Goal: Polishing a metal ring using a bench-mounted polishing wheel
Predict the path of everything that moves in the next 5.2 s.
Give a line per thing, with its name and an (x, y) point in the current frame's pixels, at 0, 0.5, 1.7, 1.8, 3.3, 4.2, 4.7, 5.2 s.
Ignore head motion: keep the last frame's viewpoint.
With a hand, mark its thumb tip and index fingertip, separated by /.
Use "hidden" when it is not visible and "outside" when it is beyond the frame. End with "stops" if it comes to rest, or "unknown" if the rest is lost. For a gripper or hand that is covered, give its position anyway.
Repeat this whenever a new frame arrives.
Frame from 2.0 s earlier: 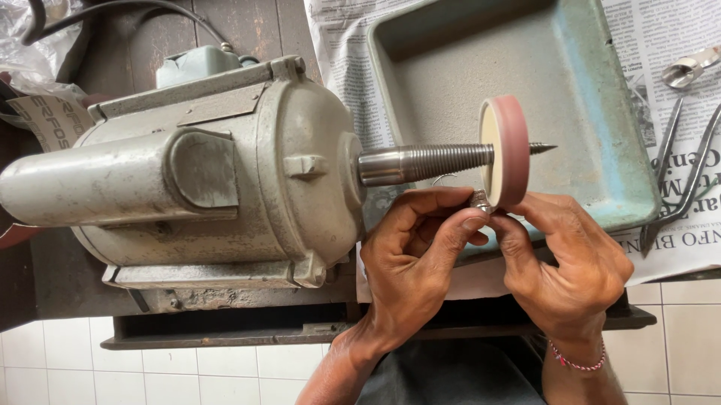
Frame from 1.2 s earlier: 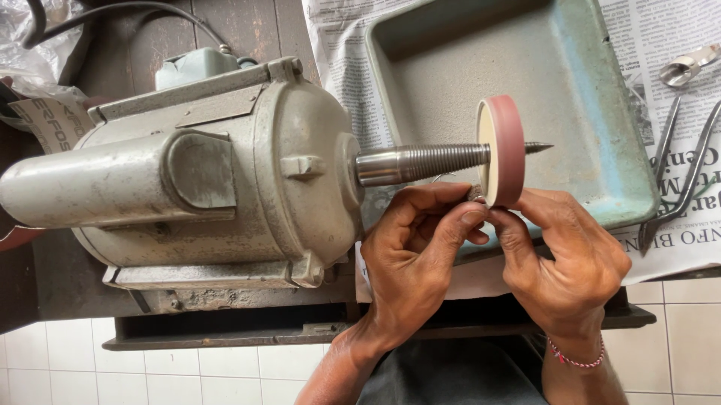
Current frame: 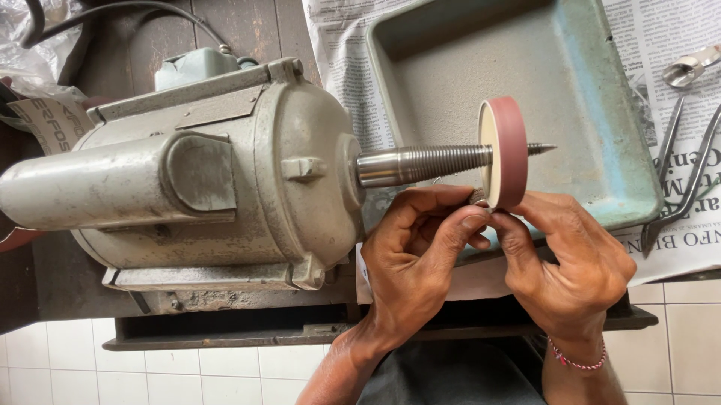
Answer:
silver metal ring: (480, 199) (481, 206) (481, 204) (481, 204) (481, 215) (480, 216) (477, 206) (478, 203)
left hand: (476, 215)/(466, 195) (473, 221)/(463, 198) (474, 220)/(464, 197) (474, 217)/(465, 197) (467, 226)/(470, 206) (471, 233)/(470, 202) (469, 222)/(465, 196) (471, 221)/(466, 195)
right hand: (501, 202)/(506, 201) (500, 207)/(508, 204) (503, 206)/(508, 203) (504, 203)/(506, 200) (499, 220)/(509, 217) (500, 223)/(503, 220) (503, 215)/(492, 213) (501, 215)/(493, 213)

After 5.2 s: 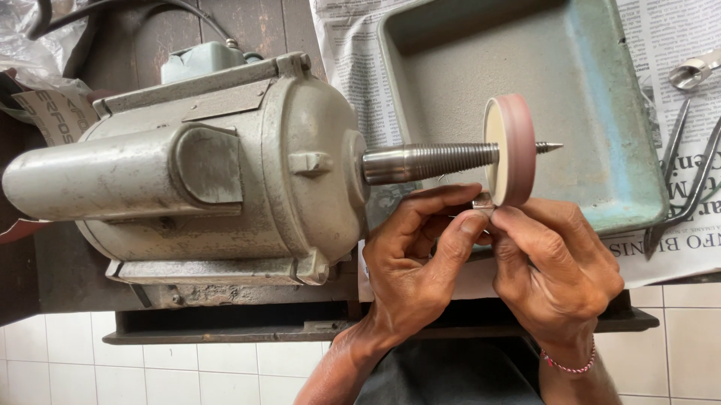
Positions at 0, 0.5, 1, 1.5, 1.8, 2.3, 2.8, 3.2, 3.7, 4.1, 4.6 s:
left hand: (475, 220)/(471, 194) (474, 220)/(470, 194) (475, 217)/(471, 193) (474, 213)/(470, 190) (475, 209)/(470, 186) (475, 235)/(471, 204) (476, 235)/(469, 204) (478, 233)/(469, 203) (477, 229)/(469, 199) stops

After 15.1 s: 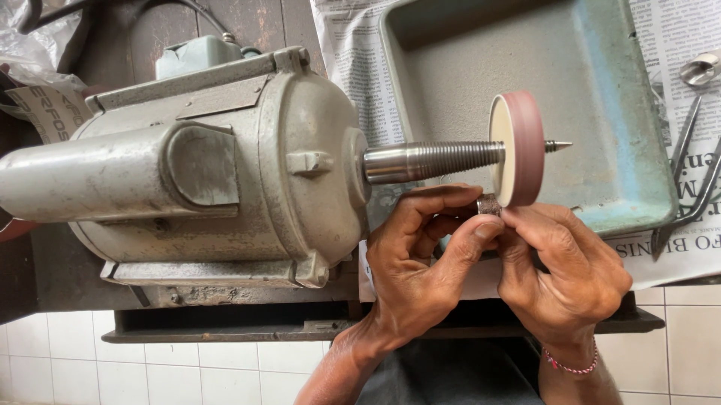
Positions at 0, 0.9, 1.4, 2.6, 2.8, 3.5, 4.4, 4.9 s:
silver metal ring: (488, 205) (487, 201) (487, 218) (488, 226) (489, 226) (490, 224) (490, 211) (488, 208)
left hand: (491, 227)/(469, 198) (491, 221)/(471, 193) (485, 239)/(469, 209) (486, 242)/(474, 209) (486, 245)/(481, 210) (482, 244)/(474, 209) (480, 231)/(478, 199) (480, 227)/(474, 196)
right hand: (516, 210)/(507, 216) (521, 210)/(508, 218) (503, 220)/(501, 223) (510, 228)/(502, 225) (509, 232)/(506, 228) (506, 228)/(508, 225) (509, 219)/(508, 219) (515, 211)/(504, 217)

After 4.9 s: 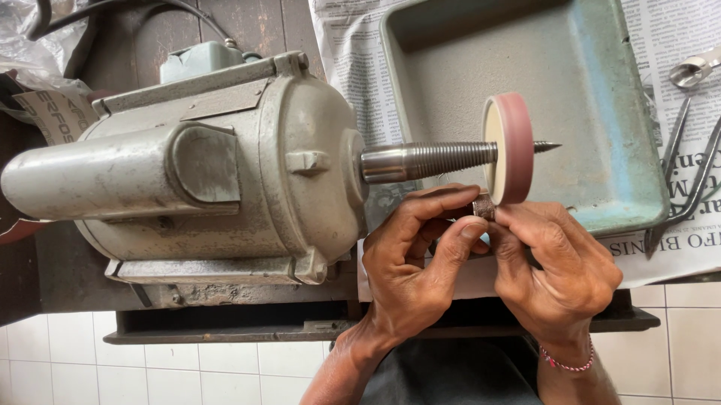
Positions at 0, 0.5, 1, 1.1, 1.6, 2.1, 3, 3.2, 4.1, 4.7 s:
silver metal ring: (483, 207) (484, 204) (476, 217) (471, 214) (478, 227) (483, 235) (492, 232) (496, 231) (495, 215) (490, 202)
left hand: (475, 225)/(469, 195) (475, 222)/(468, 196) (483, 240)/(469, 200) (467, 234)/(463, 201) (468, 241)/(469, 211) (473, 248)/(476, 219) (487, 254)/(478, 217) (482, 248)/(477, 216) (482, 235)/(474, 210) (475, 217)/(469, 196)
right hand: (510, 210)/(499, 216) (508, 213)/(499, 211) (493, 221)/(495, 222) (496, 227)/(495, 230) (505, 247)/(518, 237) (506, 252)/(524, 242) (511, 230)/(518, 217) (514, 230)/(524, 216) (514, 218)/(518, 207) (509, 204)/(509, 202)

